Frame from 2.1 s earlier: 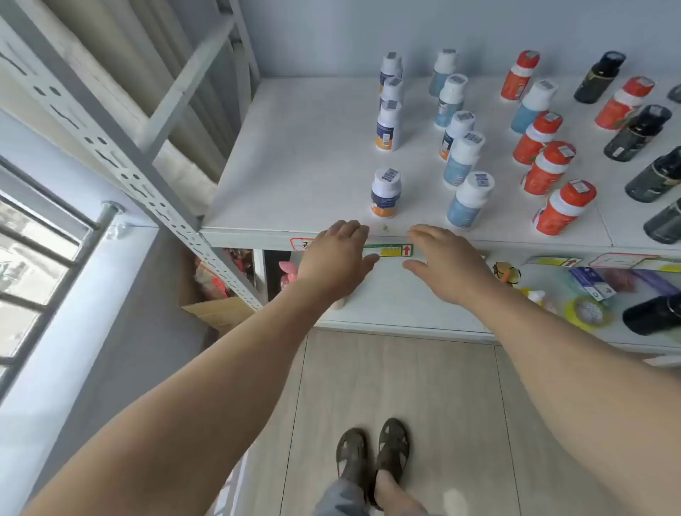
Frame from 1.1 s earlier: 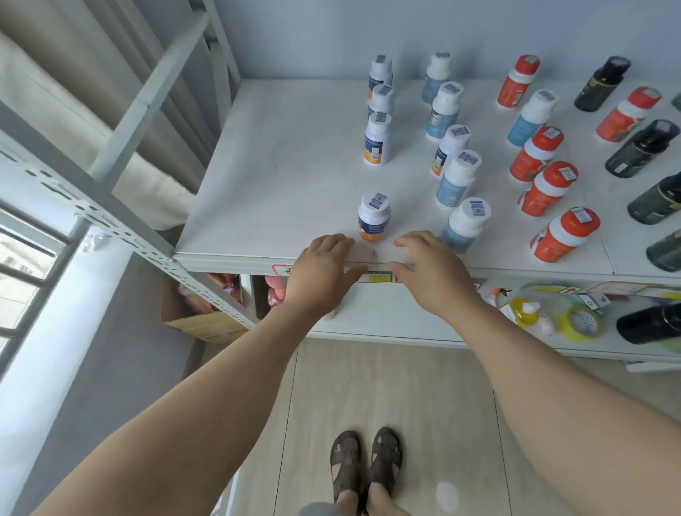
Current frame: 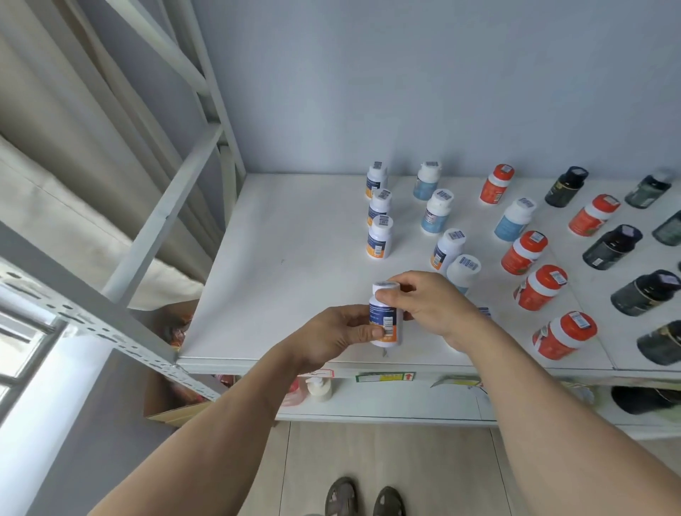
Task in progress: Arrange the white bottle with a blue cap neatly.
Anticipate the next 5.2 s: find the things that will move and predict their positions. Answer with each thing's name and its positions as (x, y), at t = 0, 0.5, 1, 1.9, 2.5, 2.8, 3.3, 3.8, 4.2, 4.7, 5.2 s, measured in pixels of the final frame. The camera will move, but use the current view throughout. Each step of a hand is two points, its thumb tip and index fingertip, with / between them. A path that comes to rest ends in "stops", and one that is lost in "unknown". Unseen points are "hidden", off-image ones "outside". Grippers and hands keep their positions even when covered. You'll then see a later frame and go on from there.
white bottle with navy and orange label: (379, 237) (379, 237) (379, 237) (378, 240) (377, 245) (379, 242) (380, 251) stops
left hand: (383, 330)/(392, 317) (360, 323)/(357, 301) (361, 294)/(362, 279) (380, 248)/(376, 233) (375, 245)/(380, 241) (365, 247)/(360, 233) (365, 225)/(365, 214) (375, 216)/(364, 203) (377, 197)/(381, 197) (380, 201)/(383, 197) (361, 208)/(361, 202)
right hand: (377, 292)/(379, 293) (377, 309)/(380, 295) (370, 312)/(377, 278) (376, 226)/(375, 214) (372, 221)/(375, 213) (378, 231)/(377, 215) (387, 207)/(391, 189) (378, 201)/(377, 186) (374, 174)/(375, 176) (378, 179)/(377, 177) (379, 208)/(377, 190)

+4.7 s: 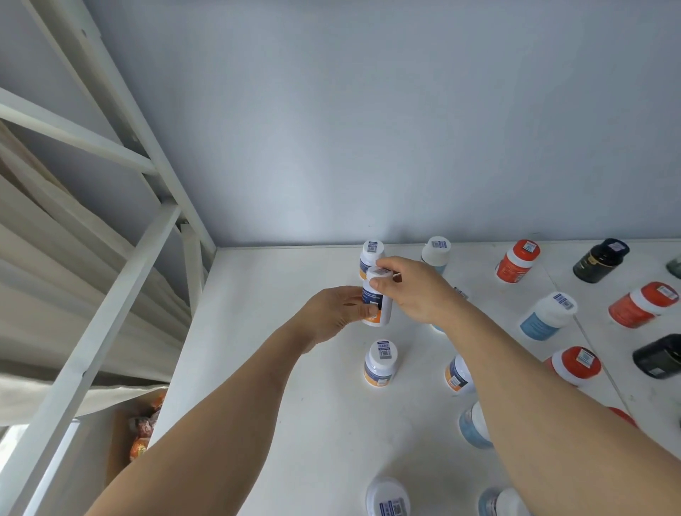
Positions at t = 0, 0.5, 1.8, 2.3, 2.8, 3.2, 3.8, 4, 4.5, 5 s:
left hand: (379, 308)/(381, 296) (355, 306)/(354, 292) (369, 260)/(374, 251) (369, 262)/(372, 255) (353, 269)/(354, 256) (351, 267)/(349, 262) (438, 362)/(421, 354) (506, 469)/(493, 446) outside outside
right hand: (374, 278)/(373, 270) (377, 311)/(373, 282) (367, 230)/(370, 225) (368, 234)/(367, 218) (372, 267)/(367, 245) (380, 257)/(377, 244) (477, 357)/(469, 350) (553, 460)/(522, 421) outside outside

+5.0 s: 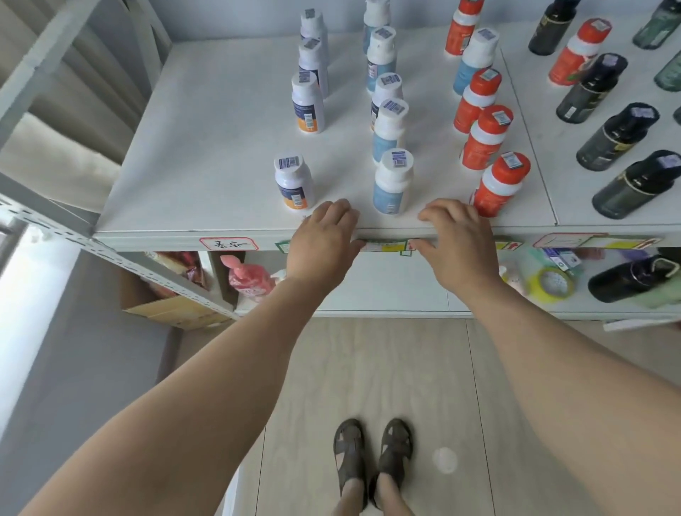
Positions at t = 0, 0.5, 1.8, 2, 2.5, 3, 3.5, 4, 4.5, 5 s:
white bottle with light blue label: (389, 129) (389, 129) (389, 129) (389, 129) (389, 129) (391, 130) (394, 116) (393, 121) (389, 142) (389, 146)
left hand: (358, 245)/(349, 223) (366, 237)/(354, 206) (396, 191)/(398, 177) (379, 194)/(372, 165) (362, 145)/(367, 115) (369, 146)/(365, 116) (395, 123)/(397, 118) (390, 130)/(391, 122) (366, 140)/(367, 116) (362, 111)/(359, 88)
right hand: (416, 243)/(423, 220) (424, 224)/(431, 204) (395, 138)/(402, 121) (395, 154)/(397, 127) (389, 132)/(395, 104) (387, 109)/(392, 85) (397, 68)/(397, 55) (397, 77)/(398, 60) (389, 129)/(386, 96) (388, 95)/(371, 68)

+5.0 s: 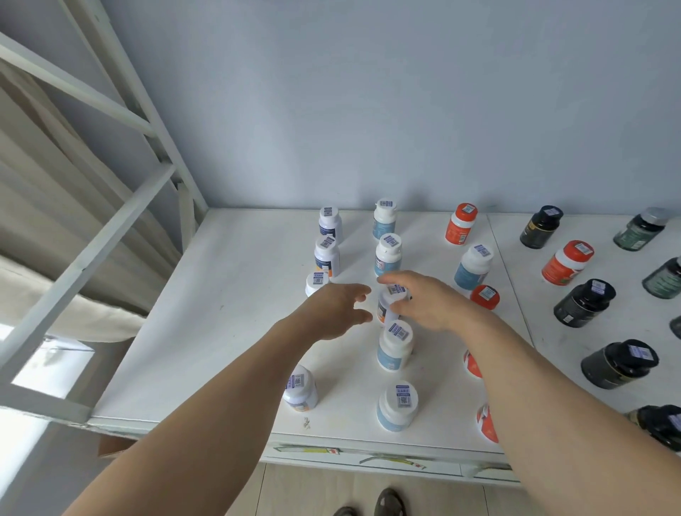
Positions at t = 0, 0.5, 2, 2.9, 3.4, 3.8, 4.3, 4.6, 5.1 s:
white bottle with navy and orange label: (390, 301) (389, 278) (316, 322) (311, 336) stops
white bottle with light blue label: (388, 254) (388, 254) (388, 254) (388, 254) (388, 256) (390, 245) (391, 239) (389, 240) (386, 256)
left hand: (370, 314)/(367, 286) (387, 292)/(388, 279) (285, 311)/(291, 298) (302, 283)/(308, 273) (363, 249)/(363, 227) (383, 257)/(378, 236) (388, 252)/(392, 243) (384, 254)/(387, 241) (365, 248)/(371, 233)
right hand: (394, 304)/(379, 276) (379, 259)/(385, 245) (302, 321)/(310, 305) (330, 286)/(341, 269) (383, 253)/(389, 221) (386, 229)/(389, 215) (382, 220)/(390, 220) (382, 223)/(391, 219) (379, 253)/(390, 238)

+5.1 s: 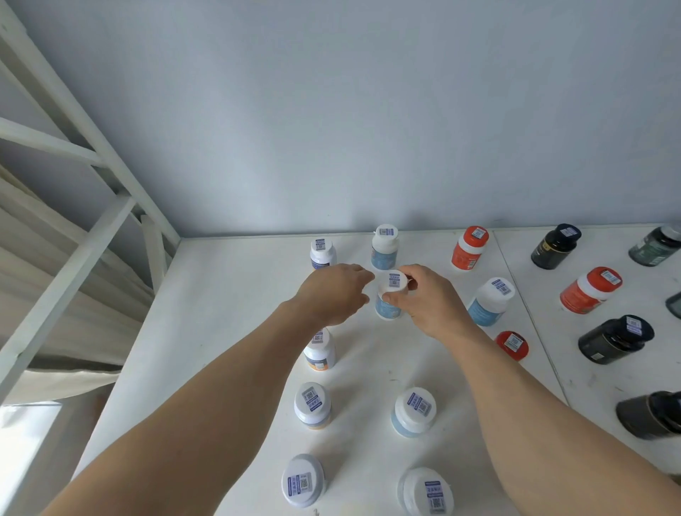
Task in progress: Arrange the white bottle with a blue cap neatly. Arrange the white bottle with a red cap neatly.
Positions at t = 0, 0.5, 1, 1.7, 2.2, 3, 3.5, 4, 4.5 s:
white bottle with light blue label: (384, 247) (384, 247) (389, 237) (391, 222) (385, 242) (385, 248) stops
left hand: (367, 289)/(372, 269) (369, 265)/(370, 242) (382, 250)/(372, 227) (386, 229)/(387, 218) (370, 239)/(367, 231) (381, 247)/(378, 236) (455, 356)/(444, 327) outside/(525, 511) outside/(501, 513)
right hand: (384, 295)/(394, 274) (391, 244)/(403, 218) (386, 230)/(388, 207) (387, 201)/(389, 190) (383, 239)/(385, 215) (404, 254)/(396, 240) (475, 362)/(465, 333) outside/(635, 510) outside/(576, 510)

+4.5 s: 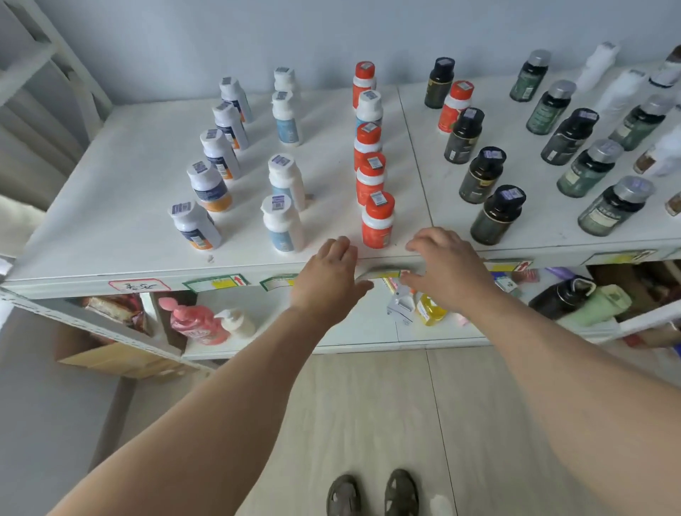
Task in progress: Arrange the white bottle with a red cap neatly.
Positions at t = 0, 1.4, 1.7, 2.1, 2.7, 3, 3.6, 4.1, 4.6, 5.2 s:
white bottle with red cap and red label: (370, 178) (370, 178) (370, 178) (370, 178) (370, 178) (370, 178) (373, 176) (374, 153) (372, 160) (372, 178)
left hand: (370, 278)/(352, 249) (376, 235)/(367, 222) (366, 221)/(368, 210) (369, 209)/(372, 201) (361, 204)/(361, 180) (362, 176)/(358, 149) (368, 181)/(360, 150) (373, 144)/(372, 141) (369, 152)/(366, 147) (354, 159)/(356, 143)
right hand: (401, 275)/(407, 244) (369, 211)/(370, 183) (364, 191)/(369, 166) (366, 181)/(375, 155) (365, 212)/(373, 186) (377, 161)/(386, 138) (365, 156)/(371, 135) (365, 117)/(371, 106) (366, 125)/(372, 110) (359, 166)/(367, 145)

